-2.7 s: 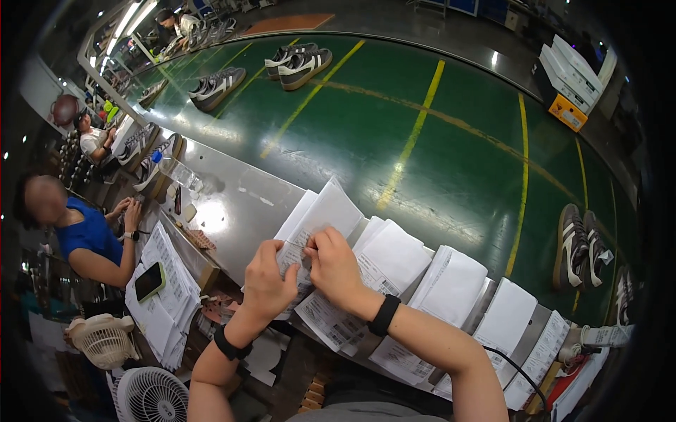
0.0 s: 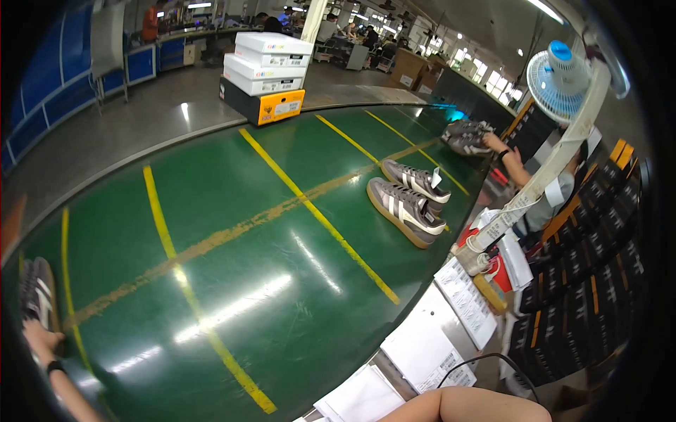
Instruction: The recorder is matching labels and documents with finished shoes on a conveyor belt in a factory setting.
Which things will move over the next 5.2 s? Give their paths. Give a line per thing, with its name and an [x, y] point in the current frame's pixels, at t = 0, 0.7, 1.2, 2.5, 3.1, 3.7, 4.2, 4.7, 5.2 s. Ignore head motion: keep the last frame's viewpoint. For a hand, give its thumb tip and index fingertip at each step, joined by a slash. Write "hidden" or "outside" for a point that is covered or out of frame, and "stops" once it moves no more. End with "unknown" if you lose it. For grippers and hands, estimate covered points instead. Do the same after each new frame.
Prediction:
grey sneaker with white stripes: hidden [184, 302] [184, 302] [184, 302] [264, 296] [364, 366] [360, 305] [342, 240] [342, 240]
grey sneaker with white stripes: hidden [141, 394] [141, 394] [150, 355] [237, 307] [237, 307] [237, 307] [238, 298] [349, 383]
right hand: outside outside outside [404, 337]/[396, 327] [363, 323]/[353, 315] [359, 349]/[356, 344] [362, 259]/[359, 257] [252, 299]/[244, 289] [338, 355]/[330, 345]

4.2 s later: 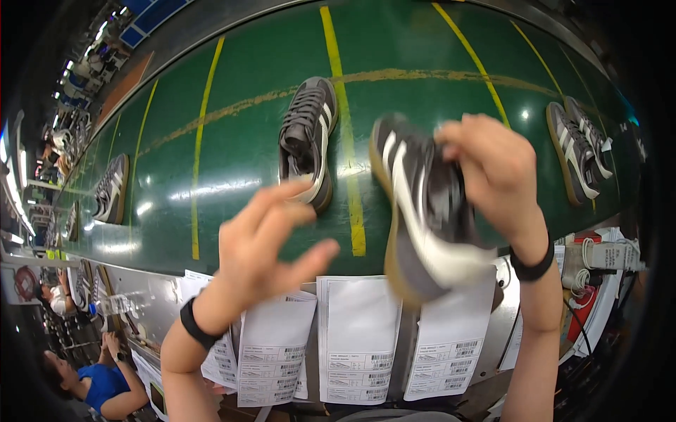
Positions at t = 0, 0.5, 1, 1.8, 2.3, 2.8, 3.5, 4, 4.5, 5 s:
grey sneaker with white stripes: [428, 211] [488, 124] stops
grey sneaker with white stripes: [307, 142] [312, 140] [344, 282] [402, 131] stops
stack of barcode label sheets: [275, 346] [275, 346] [275, 346] [275, 346] [279, 334] [276, 377] [272, 336] [264, 336] stops
small barcode label: hidden hidden hidden hidden hidden [283, 383] [540, 211] [515, 120] stops
left hand: [326, 254]/[312, 224] [320, 209]/[304, 187] [363, 372]/[324, 349] outside [276, 370]/[237, 334] [269, 412]/[256, 390] [254, 360]/[242, 343] [195, 266]/[173, 234] [132, 221]/[113, 206] [131, 217]/[113, 215]
right hand: [447, 150]/[443, 143] [317, 142]/[312, 129] [347, 242]/[338, 221] [412, 283]/[402, 257] [320, 401]/[322, 361] [312, 382]/[308, 361] [541, 205]/[549, 196] [513, 154]/[529, 141] [371, 369]/[373, 357] [357, 361]/[361, 354]

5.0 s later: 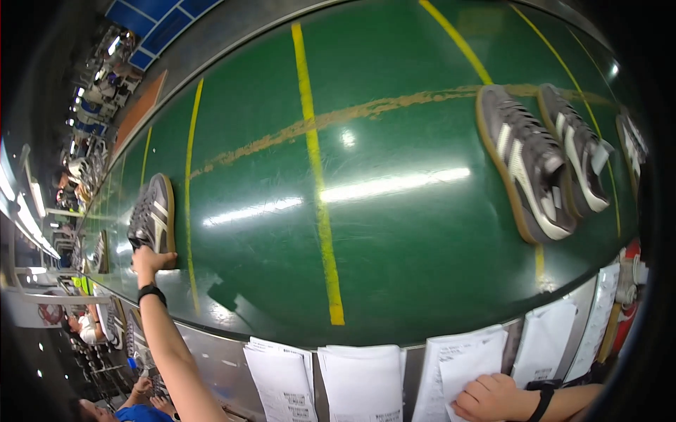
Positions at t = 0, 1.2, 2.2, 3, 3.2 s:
grey sneaker with white stripes: [158, 218] [440, 294] [479, 172] [514, 137] [514, 137]
grey sneaker with white stripes: [140, 220] [389, 259] [371, 224] [454, 370] [554, 362]
left hand: [173, 259]/[150, 256] [476, 407]/[459, 398] [372, 288]/[361, 260] outside/[467, 416] outside
right hand: [458, 405]/[464, 399] [471, 327]/[480, 306] [515, 181]/[511, 159] [491, 246]/[489, 243] [557, 281]/[559, 280]

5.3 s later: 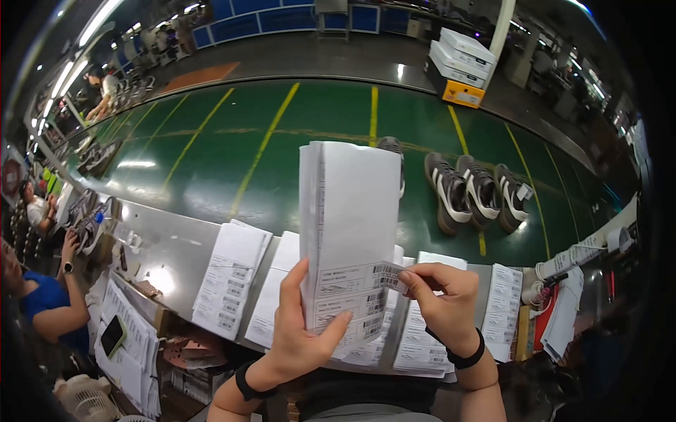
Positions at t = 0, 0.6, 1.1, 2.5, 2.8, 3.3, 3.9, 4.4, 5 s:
stack of barcode label sheets: [346, 248] [301, 276] [301, 293] stops
small barcode label: [382, 277] [490, 195] hidden [502, 196] stops
left hand: [347, 317]/[310, 259] [285, 306]/[275, 256] [329, 290]/[321, 253] [342, 273]/[337, 238] [302, 229]/[295, 213] [335, 264]/[328, 232] [329, 252]/[326, 249] stops
right hand: [408, 276]/[408, 274] [491, 196]/[499, 196] [501, 188]/[513, 173] [369, 287]/[373, 280] [365, 296]/[366, 283] [378, 314]/[373, 298] [384, 324]/[376, 309] [381, 327]/[373, 308] [378, 325]/[372, 305]

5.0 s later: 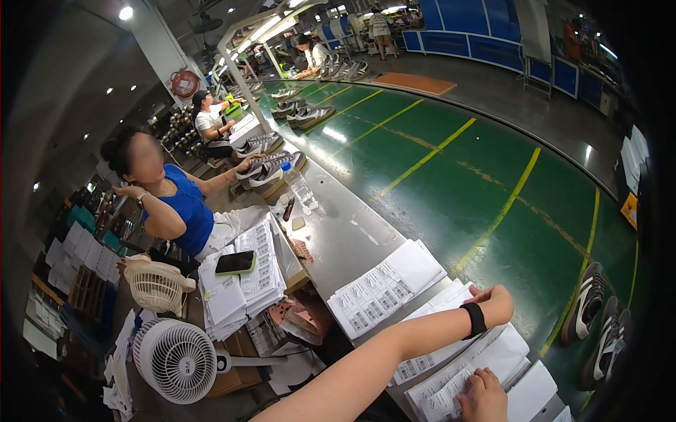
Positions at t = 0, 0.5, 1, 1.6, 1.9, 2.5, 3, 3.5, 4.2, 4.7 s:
left hand: [471, 312]/[471, 305] [469, 313]/[469, 306] [463, 311]/[462, 305] [424, 285]/[420, 258] [378, 309]/[371, 260] [412, 340]/[415, 312] [383, 302]/[373, 270] [385, 305]/[371, 274] [391, 302]/[381, 265] [386, 294]/[383, 261]
right hand: [463, 398]/[473, 379] [442, 399]/[458, 383] [438, 386]/[452, 377] [438, 389]/[451, 380] [448, 389]/[459, 375] [441, 351]/[449, 330] [452, 357]/[458, 348] [388, 291]/[393, 282] [400, 271]/[405, 273] [410, 276]/[413, 275]

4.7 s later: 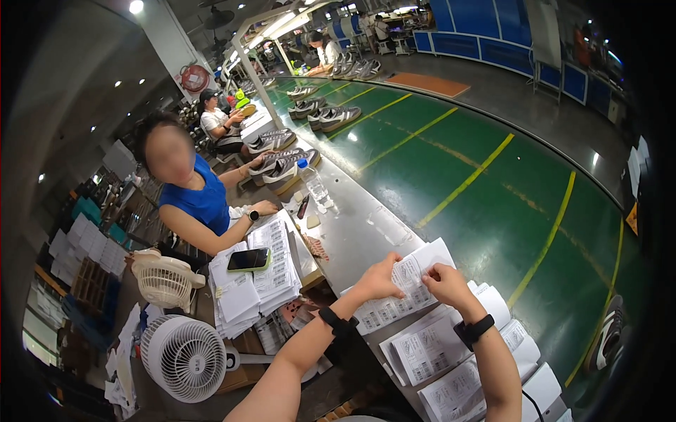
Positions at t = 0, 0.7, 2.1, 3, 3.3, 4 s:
left hand: [402, 295]/[400, 261] [407, 295]/[395, 260] [398, 293]/[401, 270] [397, 291]/[398, 270] [398, 294]/[401, 271] [402, 244]/[386, 237]
right hand: [426, 277]/[429, 277] [437, 279]/[437, 283] [478, 274]/[473, 276] [479, 271]/[474, 274] [478, 276]/[473, 278] [476, 279]/[469, 280]

